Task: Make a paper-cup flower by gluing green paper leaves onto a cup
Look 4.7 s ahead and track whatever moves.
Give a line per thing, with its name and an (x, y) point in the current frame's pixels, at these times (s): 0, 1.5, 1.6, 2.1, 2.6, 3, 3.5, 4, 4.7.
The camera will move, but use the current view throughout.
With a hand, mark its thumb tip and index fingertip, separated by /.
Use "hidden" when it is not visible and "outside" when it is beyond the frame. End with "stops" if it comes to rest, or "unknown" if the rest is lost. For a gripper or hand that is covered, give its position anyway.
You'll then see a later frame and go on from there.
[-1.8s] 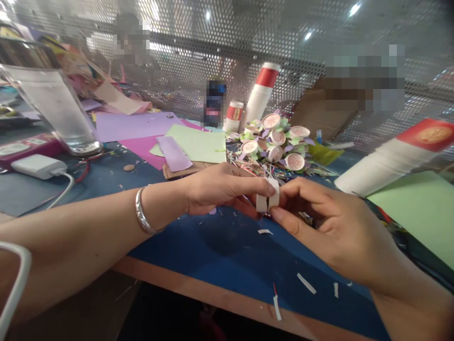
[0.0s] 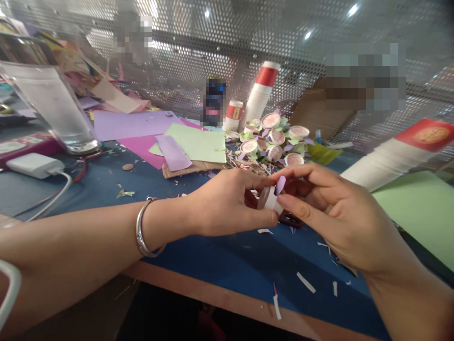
white paper cup base with purple petals: (270, 201) (274, 204) (275, 205) (275, 197) (273, 193) (271, 197) (270, 199) (268, 213) (264, 168)
left hand: (281, 218)/(284, 202) (274, 219)/(294, 201) (274, 221)/(294, 206) (275, 214)/(296, 199) (279, 202)/(292, 196) (282, 211)/(274, 213) (274, 207)/(252, 210) (277, 222)/(260, 219) (277, 163)/(276, 167)
right hand: (277, 194)/(275, 181) (286, 191)/(285, 193) (285, 191)/(286, 193) (287, 190)/(289, 184) (274, 197)/(283, 190) (274, 196)/(281, 185) (281, 194)/(284, 194) (277, 200)/(284, 203) (272, 194)/(273, 196)

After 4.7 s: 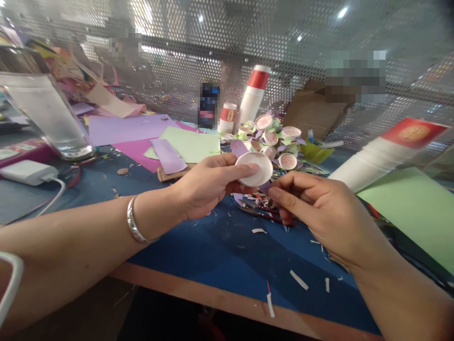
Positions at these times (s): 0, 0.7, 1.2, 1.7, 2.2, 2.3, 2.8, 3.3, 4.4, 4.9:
white paper cup base with purple petals: (254, 170) (252, 172) (255, 180) (246, 169) (218, 185) stops
light green paper sheet with a cut edge: (192, 145) (192, 145) (192, 145) (192, 145) (192, 145) (192, 145) (192, 145) (192, 145) hidden (168, 81)
lavender paper strip: (168, 155) (168, 155) (168, 155) (168, 155) (168, 155) (168, 155) (168, 155) (168, 155) hidden (159, 139)
left hand: (266, 165)/(265, 168) (274, 174)/(261, 171) (271, 181)/(263, 176) (252, 167)/(243, 162) (234, 183)/(233, 182) (222, 181)/(222, 181) (228, 185)/(218, 176) (224, 194)/(220, 184) unknown
right hand: (262, 194)/(264, 196) (258, 196)/(266, 202) (259, 195)/(262, 200) (267, 186)/(270, 198) (278, 179)/(279, 189) (278, 180)/(279, 189) (265, 199)/(261, 203) (266, 196)/(265, 200) (263, 197)/(262, 201) (262, 195)/(261, 201)

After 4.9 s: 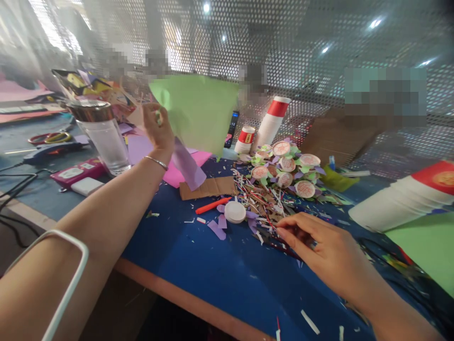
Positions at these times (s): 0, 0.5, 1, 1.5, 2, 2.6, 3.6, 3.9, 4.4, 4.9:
light green paper sheet with a cut edge: (196, 114) (226, 123) (281, 157) (254, 231) (242, 260) (250, 251) (250, 253) (250, 252) (250, 254) (252, 255)
lavender paper strip: (187, 166) (176, 186) stops
left hand: (175, 111)/(176, 115) (205, 116)/(201, 111) (236, 152)/(242, 145) (217, 216)/(228, 205) outside/(256, 336) (216, 309)/(236, 305) (217, 309)/(236, 300) (220, 316)/(237, 302) (214, 228)/(223, 208) (209, 202)/(214, 182)
right hand: (278, 228)/(276, 233) (290, 222)/(286, 219) (318, 214)/(344, 190) (320, 310)/(307, 294) (317, 330)/(308, 311) outside/(312, 334) outside/(306, 334) outside/(308, 336) outside/(318, 331) outside/(327, 321)

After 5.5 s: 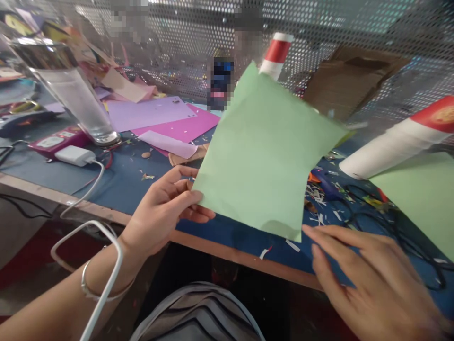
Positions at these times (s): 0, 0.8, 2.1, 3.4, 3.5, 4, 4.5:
light green paper sheet with a cut edge: (261, 153) (253, 199) (253, 193) stops
left hand: (207, 192)/(202, 181) (215, 245)/(229, 220) (217, 213)/(205, 218) (211, 213)/(202, 222) (212, 212)/(201, 221) (210, 215)/(188, 219) (211, 212)/(189, 217)
right hand: (317, 245)/(305, 228) (297, 261)/(286, 253) (291, 241)/(301, 256) (301, 244)/(302, 252) (300, 242)/(303, 253) (294, 238)/(306, 256) (294, 237)/(307, 256)

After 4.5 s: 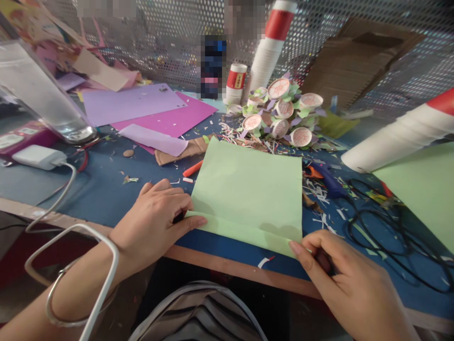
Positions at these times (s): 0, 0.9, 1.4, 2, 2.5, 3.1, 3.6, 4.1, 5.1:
left hand: (204, 218)/(179, 226) (205, 213)/(179, 220) (200, 209)/(179, 206) (202, 226)/(228, 220) (216, 261)/(250, 232) (214, 254)/(251, 232) (213, 252)/(247, 234) (189, 235)/(224, 225) (228, 233)/(232, 227)
right hand: (297, 244)/(312, 265) (292, 238)/(308, 256) (291, 239)/(306, 255) (289, 242)/(300, 249) (301, 246)/(306, 235) (263, 268)/(260, 243) (290, 274)/(288, 249) (303, 275)/(301, 252) (316, 274)/(310, 252)

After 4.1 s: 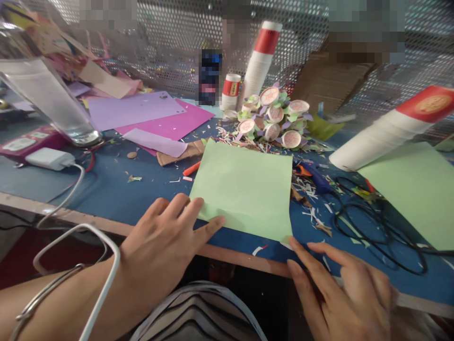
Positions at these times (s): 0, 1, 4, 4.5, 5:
light green paper sheet with a cut edge: (243, 189) (244, 188) (229, 200) stops
left hand: (190, 227)/(222, 219) (225, 223)/(229, 219) (219, 231)/(249, 226) (241, 288)/(272, 254) (244, 314)/(273, 252)
right hand: (293, 261)/(291, 241) (304, 259)/(299, 240) unknown

